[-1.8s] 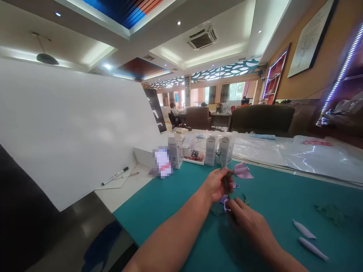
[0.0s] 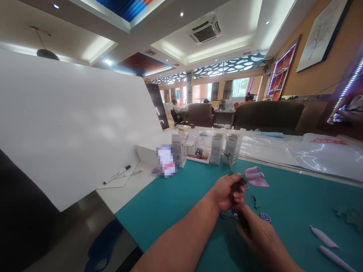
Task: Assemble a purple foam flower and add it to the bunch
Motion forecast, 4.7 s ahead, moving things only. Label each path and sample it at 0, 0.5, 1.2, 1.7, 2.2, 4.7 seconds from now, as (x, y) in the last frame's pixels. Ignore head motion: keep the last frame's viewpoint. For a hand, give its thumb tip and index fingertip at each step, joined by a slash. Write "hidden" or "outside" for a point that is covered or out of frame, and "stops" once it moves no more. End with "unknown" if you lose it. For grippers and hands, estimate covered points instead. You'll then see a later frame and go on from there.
purple foam flower on green stem: (234, 187) (247, 189) (258, 194) (241, 189) (236, 182) (229, 192)
left hand: (241, 173)/(242, 185) (206, 161)/(212, 168) (158, 162)/(161, 163) (233, 171)/(236, 179) (240, 172)/(242, 181) (238, 178)/(236, 186)
right hand: (238, 220)/(234, 218) (244, 209)/(244, 209) (256, 206)/(255, 208) (243, 211)/(240, 210) (241, 215)/(236, 211) unknown

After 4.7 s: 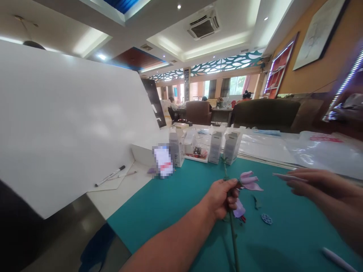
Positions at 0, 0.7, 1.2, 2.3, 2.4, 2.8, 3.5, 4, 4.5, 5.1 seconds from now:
purple foam flower on green stem: (229, 195) (232, 199) (232, 200) (233, 201) (232, 200) (232, 203) (236, 200) (246, 196) (252, 195) (255, 196)
tapered lilac foam bud: hidden (268, 188) (261, 189) (261, 192) (260, 192) (259, 194) (266, 189) hidden hidden hidden
left hand: (239, 179)/(237, 188) (247, 182)/(240, 189) (247, 184)/(239, 190) (250, 187)/(242, 194) (249, 186)/(242, 194) (250, 190)/(242, 196) (252, 187)/(246, 197) (254, 187)/(247, 199) (258, 191)/(249, 202) (258, 189)/(250, 201)

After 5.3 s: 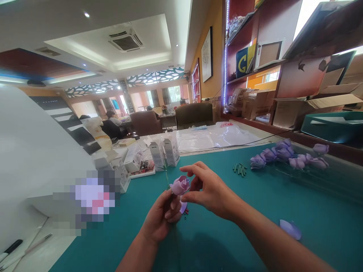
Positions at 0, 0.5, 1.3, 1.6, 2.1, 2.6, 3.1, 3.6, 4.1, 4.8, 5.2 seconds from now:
purple foam flower on green stem: (172, 196) (171, 197) (151, 187) (148, 184) (168, 194) (169, 193) (168, 193) (167, 191) (166, 192) (170, 194) (170, 195)
small green leaf sprig: (195, 193) (195, 193) (195, 193) (195, 193) (196, 191) (197, 189) (185, 190) (182, 191) (177, 190) stops
left hand: (174, 189)/(174, 200) (172, 188)/(173, 198) (152, 182)/(157, 171) (155, 183)/(158, 173) (173, 197)/(177, 189) (172, 198)/(176, 189) (169, 200)/(174, 186) (168, 197)/(172, 184) (170, 192)/(173, 184) (171, 189)/(177, 189) (173, 189)/(178, 193)
right hand: (184, 197)/(180, 175) (186, 191)/(189, 188) (194, 172)/(195, 175) (195, 179)/(193, 181) (203, 193)/(193, 192) (197, 188)/(197, 190) (185, 192)/(186, 193) (182, 194)/(185, 197) (182, 191)/(178, 191) (182, 191)/(181, 193) (182, 192)/(180, 194)

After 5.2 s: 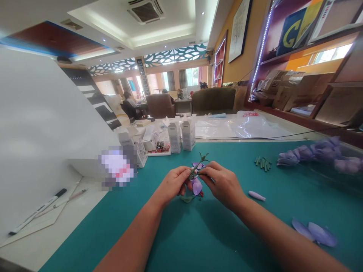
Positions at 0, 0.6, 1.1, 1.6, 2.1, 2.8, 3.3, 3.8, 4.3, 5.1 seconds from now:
purple foam flower on green stem: (189, 175) (190, 176) (190, 177) (173, 178) (175, 179) (174, 175) (172, 167) (174, 163) (179, 165) (186, 169)
small green leaf sprig: (197, 174) (198, 174) (198, 172) hidden hidden (175, 154) (173, 152) (177, 152) (183, 155) (191, 159)
small green leaf sprig: (187, 199) (187, 199) (187, 199) (187, 199) (186, 203) (186, 208) (188, 204) (191, 201) (197, 170) (197, 171)
left hand: (192, 170)/(196, 174) (194, 170)/(196, 178) (194, 172)/(199, 178) (179, 162)/(184, 165) (174, 163)/(180, 161) (175, 162)/(182, 159) (175, 161)/(182, 159) (177, 163)/(180, 159) (181, 166)/(184, 162) (188, 171)/(191, 164)
right hand: (201, 174)/(199, 176) (202, 173)/(201, 176) (203, 171)/(200, 172) (201, 174)/(199, 176) (189, 201)/(188, 202) (199, 206)/(193, 212) (200, 207)/(196, 216) (196, 198)/(193, 203) (201, 173)/(200, 175) (203, 173)/(203, 177)

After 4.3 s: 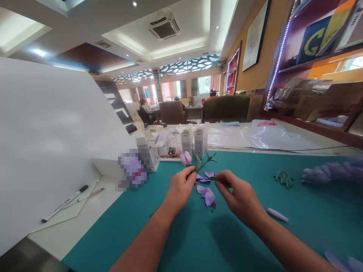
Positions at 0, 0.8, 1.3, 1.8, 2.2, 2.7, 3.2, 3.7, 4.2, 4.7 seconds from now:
purple foam flower on green stem: (193, 172) (200, 176) (201, 176) (200, 178) (200, 178) (200, 176) (198, 171) (209, 181) (203, 177) (201, 179)
small green leaf sprig: (199, 162) (206, 167) (207, 167) (207, 168) (207, 168) (206, 167) (203, 161) hidden hidden hidden
small green leaf sprig: (212, 178) (213, 179) (213, 178) (213, 179) (212, 180) (213, 179) (211, 180) (221, 192) (215, 178) (214, 179)
left hand: (196, 173)/(198, 169) (202, 178)/(205, 171) (204, 179)/(206, 171) (207, 180)/(206, 172) (206, 180)/(206, 173) (203, 177)/(204, 171) (201, 173)/(203, 174) (211, 184)/(216, 184) (206, 180)/(208, 181) (204, 180)/(206, 179)
right hand: (216, 182)/(215, 184) (218, 182)/(218, 186) (219, 181)/(219, 186) (219, 182)/(218, 187) (218, 182)/(219, 188) (217, 184)/(216, 190) (217, 177)/(214, 185) (219, 177)/(224, 184) (216, 178)/(222, 189) (215, 179)/(219, 189)

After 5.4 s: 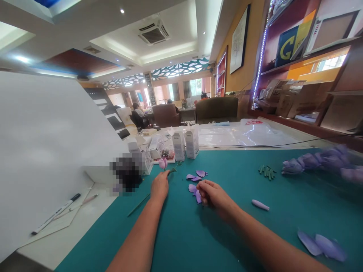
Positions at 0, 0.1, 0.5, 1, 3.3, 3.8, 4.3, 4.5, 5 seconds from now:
purple foam flower on green stem: (164, 176) (164, 176) (165, 178) (163, 179) (160, 188) stops
small green leaf sprig: (182, 176) (181, 176) (175, 176) (173, 176) hidden hidden hidden hidden hidden
right hand: (197, 183)/(198, 189) (196, 184)/(198, 190) (195, 187)/(197, 194) (192, 189)/(195, 196) (220, 214)/(223, 221) (242, 219)/(243, 225) (248, 223)/(248, 230) (249, 225)/(250, 233) (246, 229)/(248, 237)

